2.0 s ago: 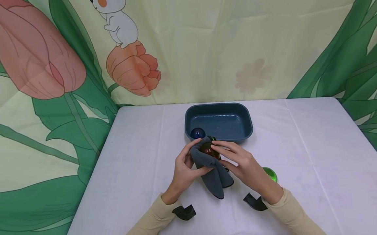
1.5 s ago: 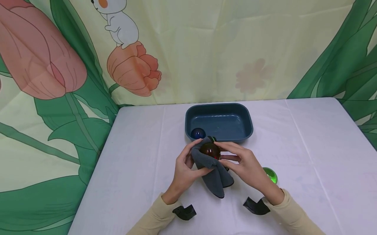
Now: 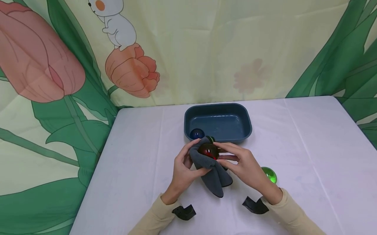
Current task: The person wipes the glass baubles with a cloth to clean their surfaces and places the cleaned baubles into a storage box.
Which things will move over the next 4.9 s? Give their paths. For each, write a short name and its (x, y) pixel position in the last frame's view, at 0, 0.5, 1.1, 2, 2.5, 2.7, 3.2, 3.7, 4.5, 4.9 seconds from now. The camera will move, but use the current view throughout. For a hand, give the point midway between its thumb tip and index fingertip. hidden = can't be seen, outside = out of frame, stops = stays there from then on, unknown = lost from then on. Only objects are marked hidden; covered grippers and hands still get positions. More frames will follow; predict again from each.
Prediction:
dark gray cleaning cloth: (212, 174) (213, 175) (212, 175) (213, 175) (212, 174) (211, 172) (201, 165) stops
dark red glass bauble: (209, 152) (208, 152) (208, 153) (209, 152) (210, 152) (209, 151) (211, 137) (212, 131) (213, 129) (215, 130)
left hand: (207, 153) (206, 153) (206, 154) (206, 153) (206, 152) (205, 152) (197, 152) (194, 156) (195, 158) (196, 158)
right hand: (218, 154) (218, 159) (217, 155) (216, 158) (215, 155) (214, 154) (214, 140) (213, 132) (214, 129) (215, 129)

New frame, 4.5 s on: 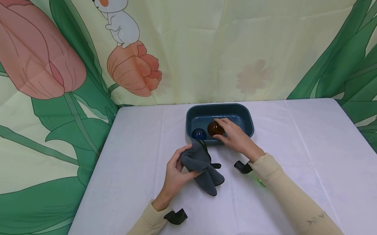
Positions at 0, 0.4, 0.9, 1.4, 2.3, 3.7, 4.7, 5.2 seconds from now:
dark gray cleaning cloth: (202, 167) (203, 167) (204, 167) (205, 168) (205, 168) (206, 167) (207, 166) (211, 166)
green glass bauble: (261, 182) (261, 182) (261, 182) (261, 182) (261, 182) (274, 180) (258, 162) (238, 155)
left hand: (198, 158) (199, 158) (201, 158) (202, 158) (203, 158) (203, 156) (204, 155) (209, 155)
right hand: (216, 129) (218, 129) (218, 130) (222, 127) (240, 145) (263, 179) (248, 162) (228, 154)

